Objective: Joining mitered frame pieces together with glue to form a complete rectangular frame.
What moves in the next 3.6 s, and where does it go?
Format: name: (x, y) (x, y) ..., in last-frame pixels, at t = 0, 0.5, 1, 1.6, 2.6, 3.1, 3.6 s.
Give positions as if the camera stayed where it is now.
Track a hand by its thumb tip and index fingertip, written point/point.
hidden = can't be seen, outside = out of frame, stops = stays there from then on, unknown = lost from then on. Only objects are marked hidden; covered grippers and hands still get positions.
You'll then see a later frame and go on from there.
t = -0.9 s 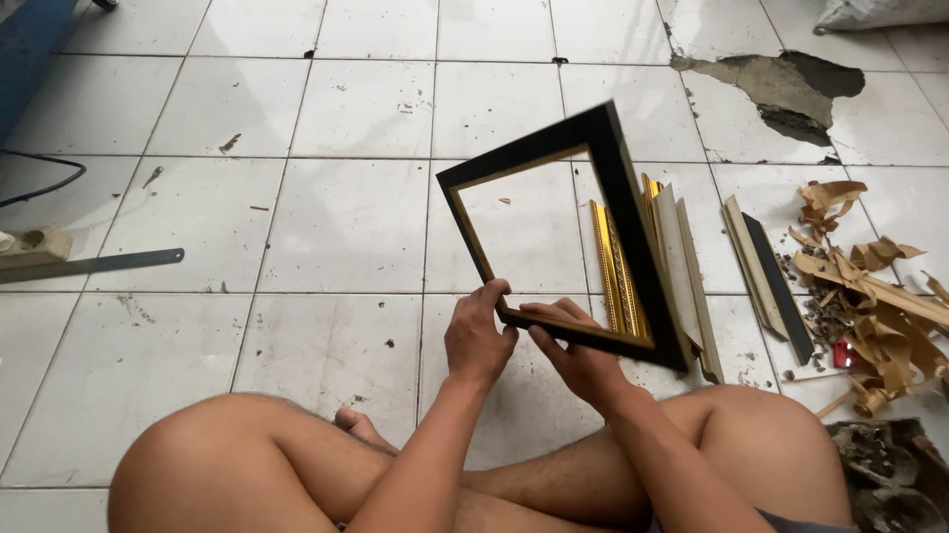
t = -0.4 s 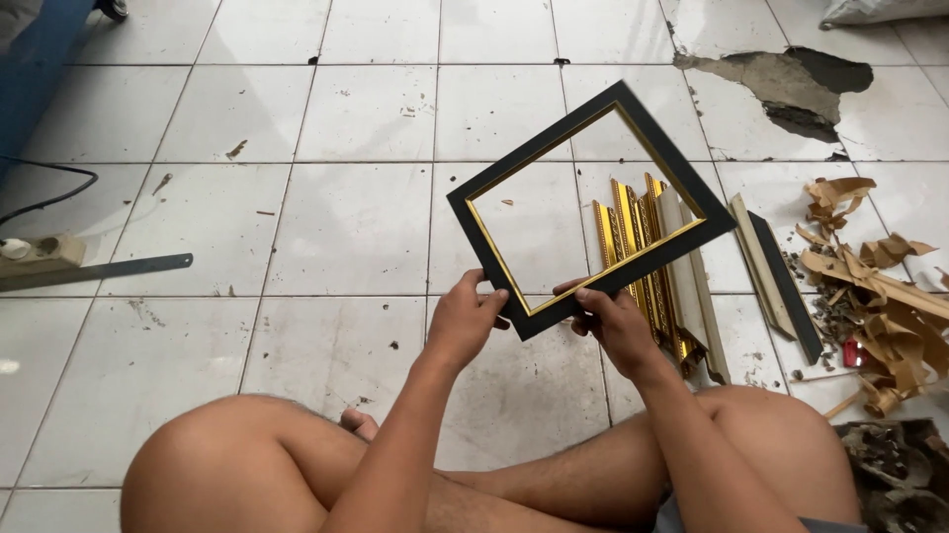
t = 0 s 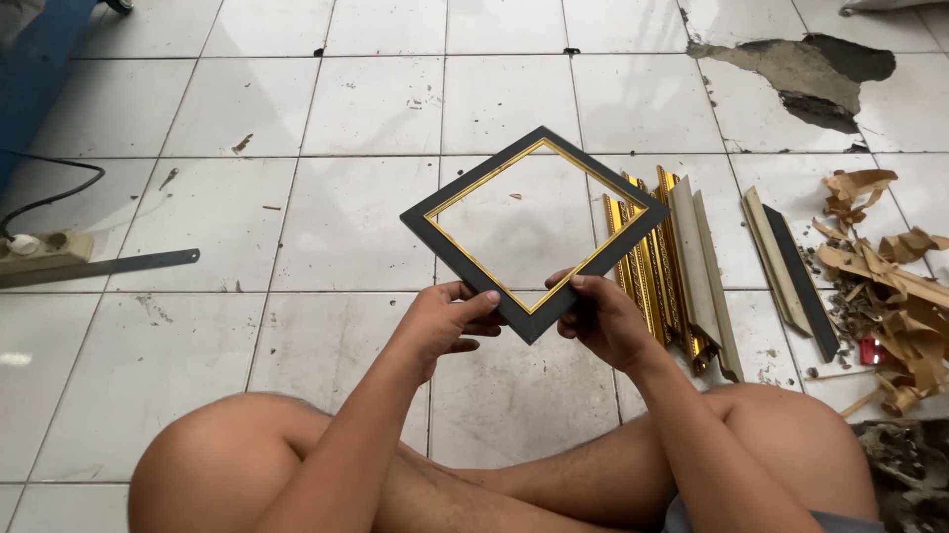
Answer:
black picture frame with gold trim: (534, 230) (533, 221) (539, 197) (517, 194) (468, 213) (453, 238) (455, 243)
left hand: (497, 300)/(489, 309) (504, 292)/(494, 296) (500, 284)/(494, 270) (491, 276)/(483, 265) (481, 292)/(467, 285) (472, 310)/(451, 307) (463, 311)/(450, 321)
right hand: (576, 283)/(551, 282) (575, 269)/(552, 259) (567, 266)/(547, 251) (554, 262)/(548, 251) (522, 277)/(530, 254) (512, 292)/(518, 268) (514, 299)/(520, 289)

